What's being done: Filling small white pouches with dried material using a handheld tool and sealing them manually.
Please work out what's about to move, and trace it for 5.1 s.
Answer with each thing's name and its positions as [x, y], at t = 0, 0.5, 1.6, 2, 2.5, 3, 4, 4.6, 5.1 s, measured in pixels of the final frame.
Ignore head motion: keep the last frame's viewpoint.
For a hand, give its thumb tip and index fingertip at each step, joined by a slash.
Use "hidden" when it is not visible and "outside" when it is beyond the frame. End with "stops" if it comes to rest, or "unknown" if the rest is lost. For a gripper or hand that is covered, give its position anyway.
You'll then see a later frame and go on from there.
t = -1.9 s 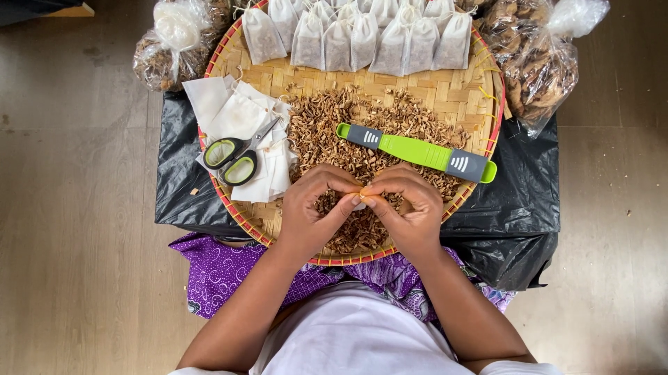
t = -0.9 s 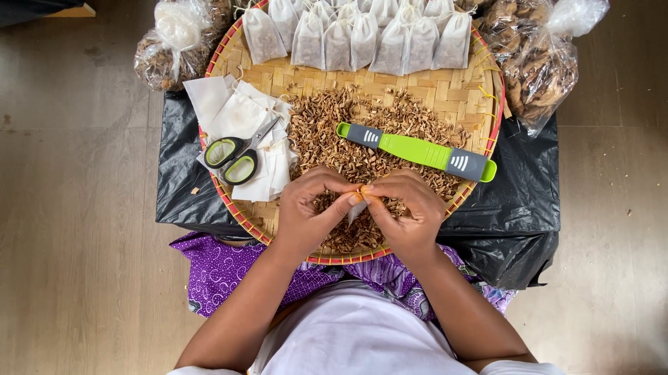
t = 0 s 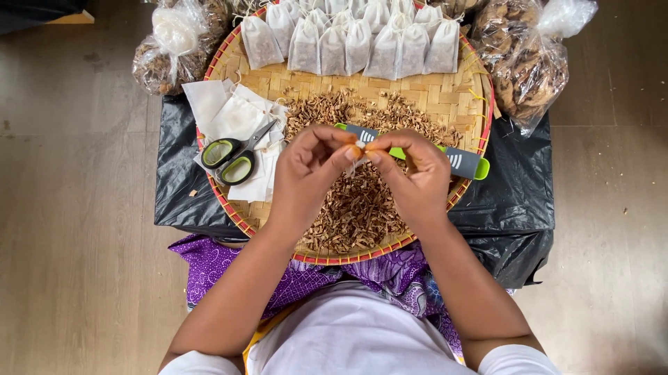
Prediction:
white drawstring pouch: [356, 161] [360, 167] [373, 174] [370, 172] [365, 185] [367, 181] [351, 165] [357, 162] [359, 140]
left hand: [354, 148]/[352, 141] [353, 145]/[357, 139] [360, 154]/[367, 148] [361, 157]/[367, 152] [359, 154]/[363, 148] [356, 156]/[363, 154] [339, 141]/[345, 144] [357, 135]/[362, 132] [362, 130]/[358, 115]
right hand: [373, 149]/[372, 146] [366, 149]/[370, 148] [373, 151]/[370, 159] [375, 154]/[373, 153] [372, 160]/[371, 154] [373, 156]/[372, 157] [364, 160]/[368, 146] [371, 147]/[373, 142] [371, 121]/[374, 119]

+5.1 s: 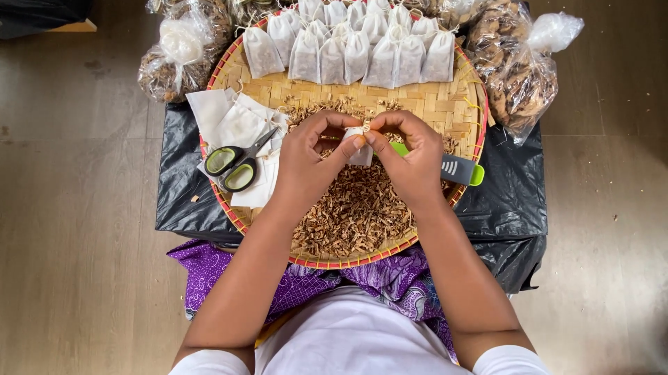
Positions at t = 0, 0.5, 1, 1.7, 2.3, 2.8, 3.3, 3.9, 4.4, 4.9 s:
white drawstring pouch: [358, 148] [358, 150] [359, 146] [371, 88] [287, 65] stops
white drawstring pouch: [240, 127] [240, 127] [240, 127] [240, 127] [240, 127] [240, 127] [240, 127] [244, 120] [346, 130] [336, 157]
left hand: [361, 139]/[357, 125] [355, 136]/[355, 127] [354, 130]/[353, 123] [346, 161]/[347, 140] [317, 149]/[318, 129] [323, 153]/[323, 129] [329, 149]/[332, 141] [339, 158]/[327, 139] [308, 136]/[321, 123] [346, 155]/[336, 153]
right hand: [369, 130]/[372, 129] [362, 140]/[364, 128] [370, 135]/[369, 131] [390, 86]/[388, 72] [291, 55]/[292, 43] [286, 52]/[288, 43] [276, 92]/[268, 88] [267, 110]/[268, 105] [373, 119]/[374, 112] [362, 151]/[361, 148]

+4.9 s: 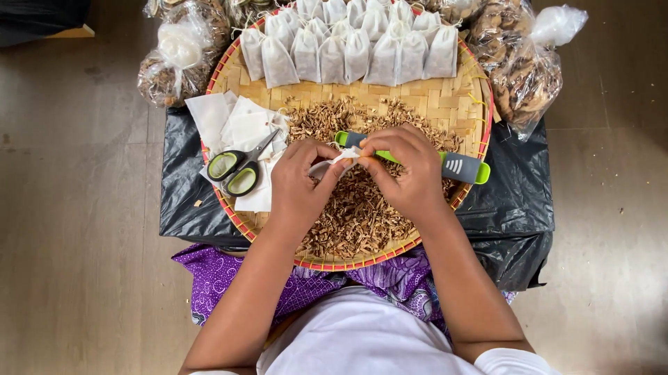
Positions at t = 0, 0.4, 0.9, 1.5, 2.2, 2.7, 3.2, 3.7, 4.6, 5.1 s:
white drawstring pouch: [336, 162] [325, 156] [303, 151] [310, 153] [299, 149] [297, 151] [307, 146] [314, 152] [323, 152] [340, 164]
green and gray measuring spoon: [407, 156] [417, 159] [411, 213] [441, 180] [408, 199] [422, 163] [465, 149] [426, 153] [409, 144] [401, 153]
left hand: [347, 159]/[337, 157] [324, 148]/[319, 144] [298, 148]/[298, 139] [310, 150]/[300, 144] [295, 150]/[286, 142] [293, 150]/[286, 145] [302, 145]/[293, 139] [305, 147]/[305, 142] [329, 150]/[319, 144] [352, 165]/[344, 144]
right hand: [363, 156]/[362, 153] [407, 172]/[402, 140] [407, 210]/[399, 204] [441, 185]/[429, 174] [400, 200]/[392, 198] [419, 167]/[408, 157] [456, 152]/[447, 149] [418, 154]/[414, 147] [392, 132]/[402, 131] [360, 165]/[360, 158]

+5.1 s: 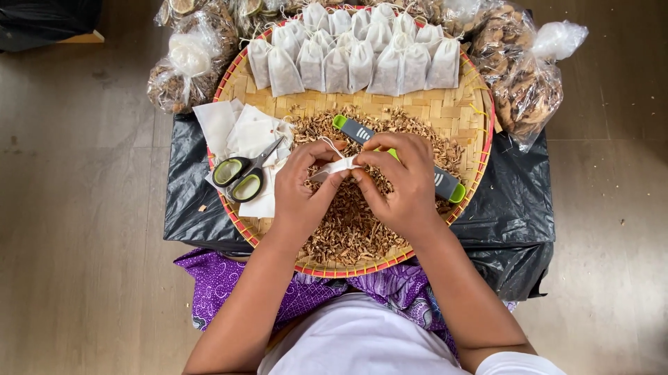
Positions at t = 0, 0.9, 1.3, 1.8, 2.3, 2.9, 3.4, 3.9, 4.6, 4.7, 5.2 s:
white drawstring pouch: [336, 168] [352, 192] [353, 173] [348, 184] [309, 159] [311, 156] [319, 155] [325, 153] [330, 153] stops
green and gray measuring spoon: [397, 157] [397, 157] [397, 157] [397, 157] [393, 155] [405, 145] [475, 107] [445, 120] [452, 124] [450, 127] [463, 127]
left hand: [348, 168]/[340, 147] [348, 174]/[352, 171] [340, 166]/[349, 162] [349, 182]/[368, 165] [299, 161]/[316, 125] [304, 166]/[319, 118] [309, 166]/[325, 121] [317, 171]/[331, 137] [322, 170]/[335, 129] stops
right hand: [356, 168]/[356, 161] [369, 175]/[359, 173] [360, 182]/[359, 177] [362, 184]/[360, 183] [373, 157]/[376, 124] [386, 154]/[381, 125] [438, 120]/[427, 102] [417, 140]/[403, 124] [433, 142]/[416, 122] [427, 148]/[410, 125] [414, 145]/[399, 125]

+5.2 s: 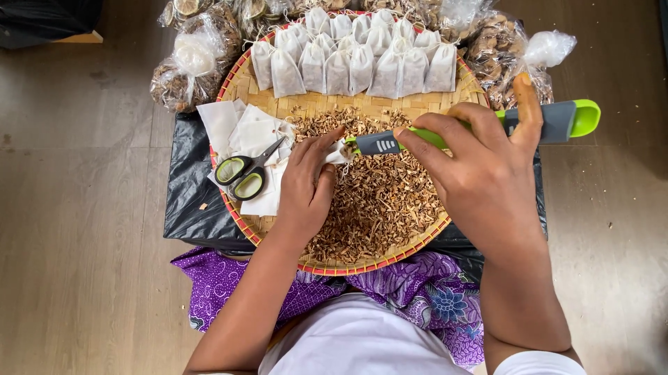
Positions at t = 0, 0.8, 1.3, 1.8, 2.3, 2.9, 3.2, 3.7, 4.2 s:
white drawstring pouch: [337, 154] [334, 156] [329, 151] [324, 150] [328, 150] [337, 154] stops
green and gray measuring spoon: [463, 131] [464, 144] [454, 132] [437, 124] [436, 137] [445, 136] [445, 138] [449, 139] [454, 139]
left hand: [328, 173]/[342, 132] [328, 171]/[341, 131] [324, 165]/[335, 126] [316, 162]/[328, 117] [320, 162]/[331, 120] [331, 171]/[341, 130] [328, 169]/[341, 130] [330, 168]/[343, 129] [327, 169]/[338, 132]
right hand: [417, 147]/[403, 129] [403, 144]/[388, 143] [412, 129]/[401, 132] [412, 130]/[401, 120] [413, 154]/[405, 135] [425, 152]/[412, 126] [411, 143]/[405, 133] [402, 142]/[398, 140] [405, 134]/[401, 137]

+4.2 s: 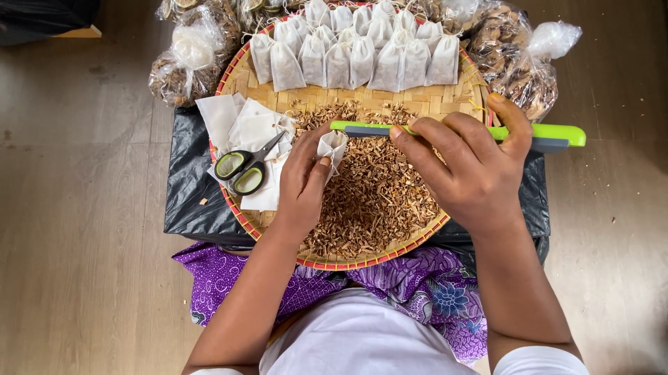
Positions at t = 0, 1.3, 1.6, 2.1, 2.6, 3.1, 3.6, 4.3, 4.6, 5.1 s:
green and gray measuring spoon: [454, 132] [428, 106] [408, 108] [411, 125] [433, 127] [444, 126] [452, 127] [458, 127] [465, 121] [453, 127]
left hand: [325, 164]/[336, 127] [321, 156]/[329, 112] [319, 155]/[325, 111] [318, 157]/[326, 112] [319, 156]/[327, 113] [329, 164]/[333, 125] [331, 165]/[336, 121] [333, 160]/[336, 120] [330, 157]/[332, 118] [320, 151]/[319, 112]
right hand: [404, 128]/[400, 131] [407, 109]/[391, 96] [385, 115]/[371, 99] [392, 138]/[381, 122] [415, 141]/[403, 118] [424, 146]/[410, 117] [418, 137]/[404, 121] [413, 136]/[396, 128] [425, 116]/[412, 109] [424, 137]/[410, 129]

